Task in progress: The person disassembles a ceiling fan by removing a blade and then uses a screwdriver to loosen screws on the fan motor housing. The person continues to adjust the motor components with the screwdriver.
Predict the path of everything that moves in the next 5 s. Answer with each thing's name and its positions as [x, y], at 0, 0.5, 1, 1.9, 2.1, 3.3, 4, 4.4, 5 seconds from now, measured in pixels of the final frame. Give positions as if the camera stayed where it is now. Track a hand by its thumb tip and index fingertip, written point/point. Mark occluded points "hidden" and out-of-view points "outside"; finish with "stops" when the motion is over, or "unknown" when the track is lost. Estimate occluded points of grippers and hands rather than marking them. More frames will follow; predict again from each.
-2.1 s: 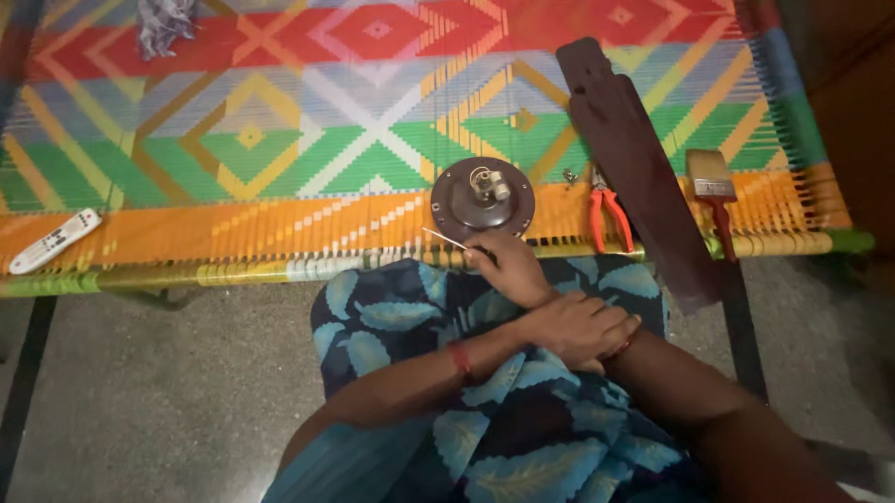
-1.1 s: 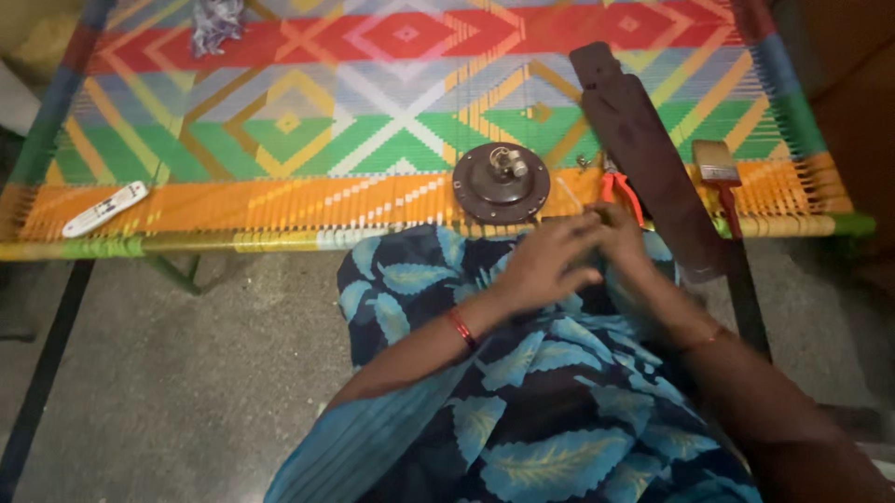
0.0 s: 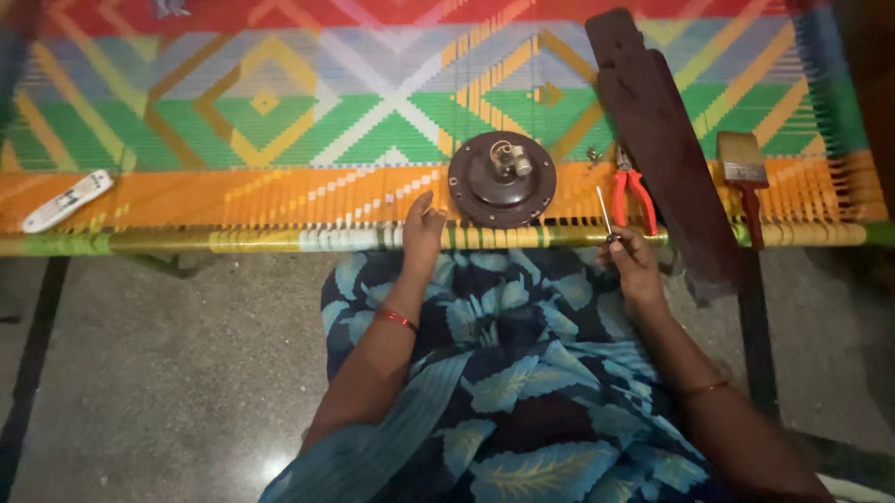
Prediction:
round dark brown fan motor housing: [502, 179] [502, 179] [502, 179] [502, 179] [513, 176] [494, 181] [501, 206] stops
thin screwdriver with black handle: [608, 228] [601, 234] [578, 227] [567, 229] [572, 215] [573, 212] [566, 235] [557, 224] [539, 228]
left hand: [442, 215]/[431, 196] [450, 221]/[447, 213] [455, 271]/[443, 239] [449, 242]/[443, 230] [485, 188]/[490, 160] [495, 170]/[498, 163] [509, 199]/[509, 188] [508, 196]/[504, 183] [503, 211]/[501, 179]
right hand: [614, 246]/[611, 233] [590, 249]/[592, 241] [576, 242]/[576, 233] [569, 240]/[568, 229] [577, 226]/[575, 212] [573, 228]/[575, 211] [576, 253]/[569, 230] [566, 240]/[560, 227] [551, 242]/[550, 225]

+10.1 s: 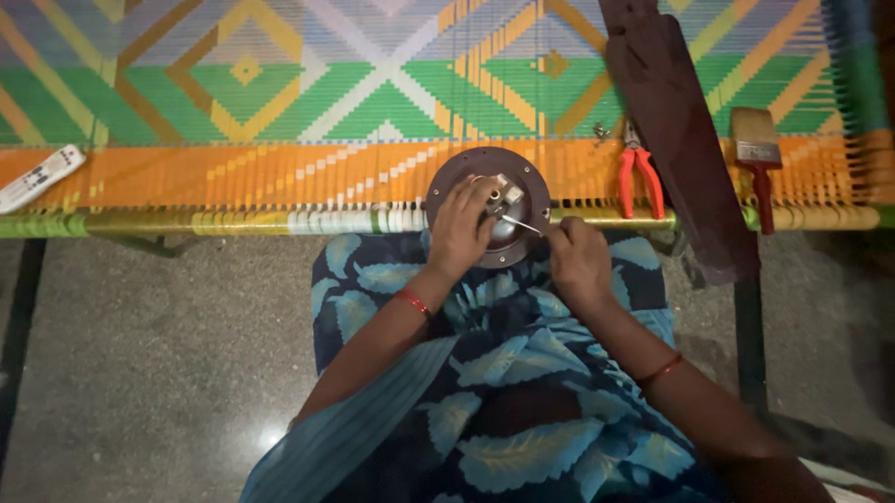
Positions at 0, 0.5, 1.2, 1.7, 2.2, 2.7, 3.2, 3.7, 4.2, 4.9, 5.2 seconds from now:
round dark brown fan motor housing: [488, 207] [484, 213] [488, 219] [492, 218] [493, 218] [494, 220] [497, 220] stops
thin screwdriver with black handle: [538, 232] [551, 217] [542, 207] [540, 213] [546, 212] [542, 212] [535, 216] [533, 219] [533, 222] [563, 218] [619, 173]
left hand: [491, 218]/[497, 183] [491, 223]/[495, 190] [492, 231]/[500, 196] [497, 230]/[504, 197] [499, 232]/[505, 199] [500, 236]/[506, 200] [502, 232]/[507, 202] [501, 233]/[509, 202] [504, 231]/[509, 202] [504, 233]/[509, 203] [501, 238]/[505, 206]
right hand: [557, 243]/[548, 227] [524, 225]/[516, 225] [515, 213]/[514, 221] [512, 219]/[515, 215] [515, 215]/[515, 219] [517, 217]/[514, 218] [518, 219]/[520, 214] [517, 218]/[519, 213] [518, 220]/[523, 215] [538, 214]/[542, 207] [592, 181]/[589, 180]

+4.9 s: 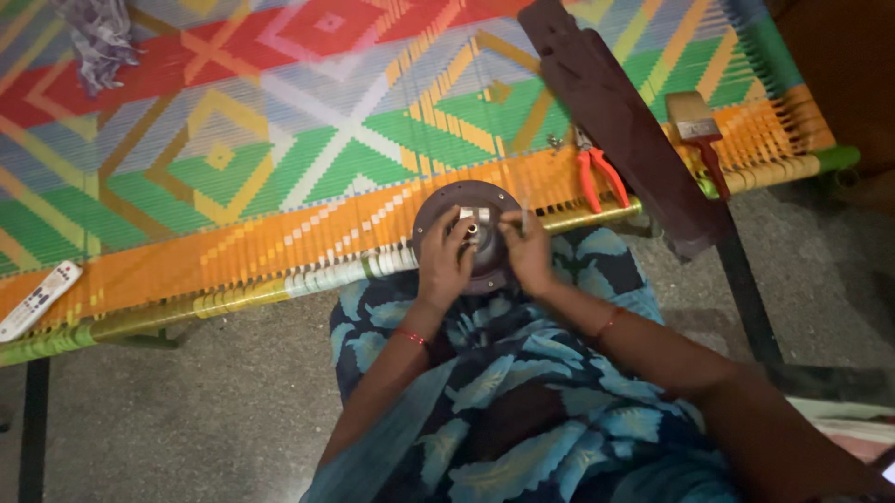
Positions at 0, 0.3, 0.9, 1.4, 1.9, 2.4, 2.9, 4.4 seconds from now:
thin screwdriver with black handle: [526, 224] [569, 173] [536, 171] [567, 170] [532, 213] [565, 191] [542, 165] [496, 206]
left hand: [473, 246]/[471, 219] [471, 251]/[468, 222] [469, 247]/[467, 217] [467, 248]/[457, 208] [472, 248]/[467, 208] [472, 246]/[464, 205] [473, 242]/[466, 202] [470, 242]/[455, 197]
right hand: [503, 224]/[505, 217] [546, 185]/[544, 185] [531, 177]/[532, 176] [554, 179]/[557, 175] [515, 226]/[513, 217] [548, 205]/[547, 199] [529, 176]/[534, 173] [489, 224]/[475, 197]

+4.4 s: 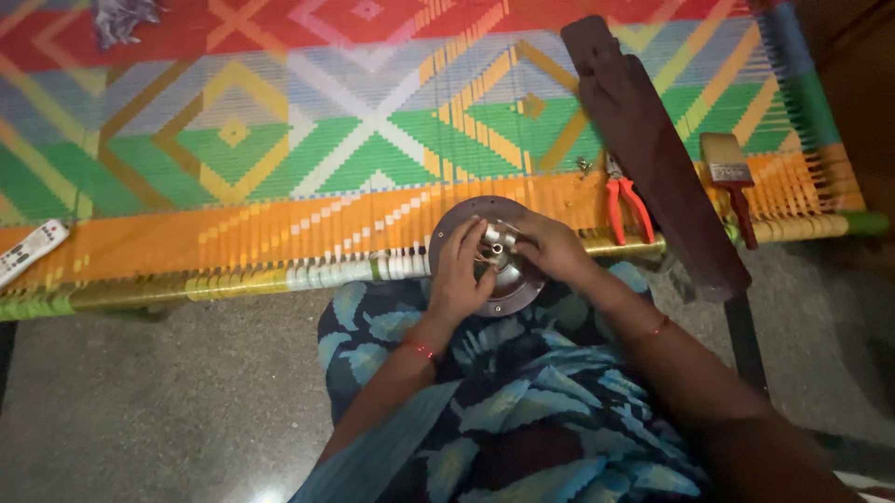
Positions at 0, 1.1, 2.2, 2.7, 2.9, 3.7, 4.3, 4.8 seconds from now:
round dark brown fan motor housing: [489, 256] [489, 259] [491, 264] [497, 267] stops
thin screwdriver with black handle: [520, 233] [519, 236] [521, 231] [543, 240] [538, 258] [536, 259] [533, 262] [522, 257]
left hand: [491, 269]/[482, 222] [485, 272]/[482, 225] [494, 275]/[497, 228] [502, 283]/[484, 226] [501, 283]/[463, 223] [490, 297]/[467, 237] [459, 255]/[458, 232] [476, 255]/[469, 238]
right hand: [511, 251]/[500, 222] [511, 260]/[508, 231] [514, 262]/[514, 241] [519, 257]/[522, 228] [520, 279]/[527, 235] [522, 282]/[524, 234] [514, 282]/[522, 246] [505, 279]/[508, 243]

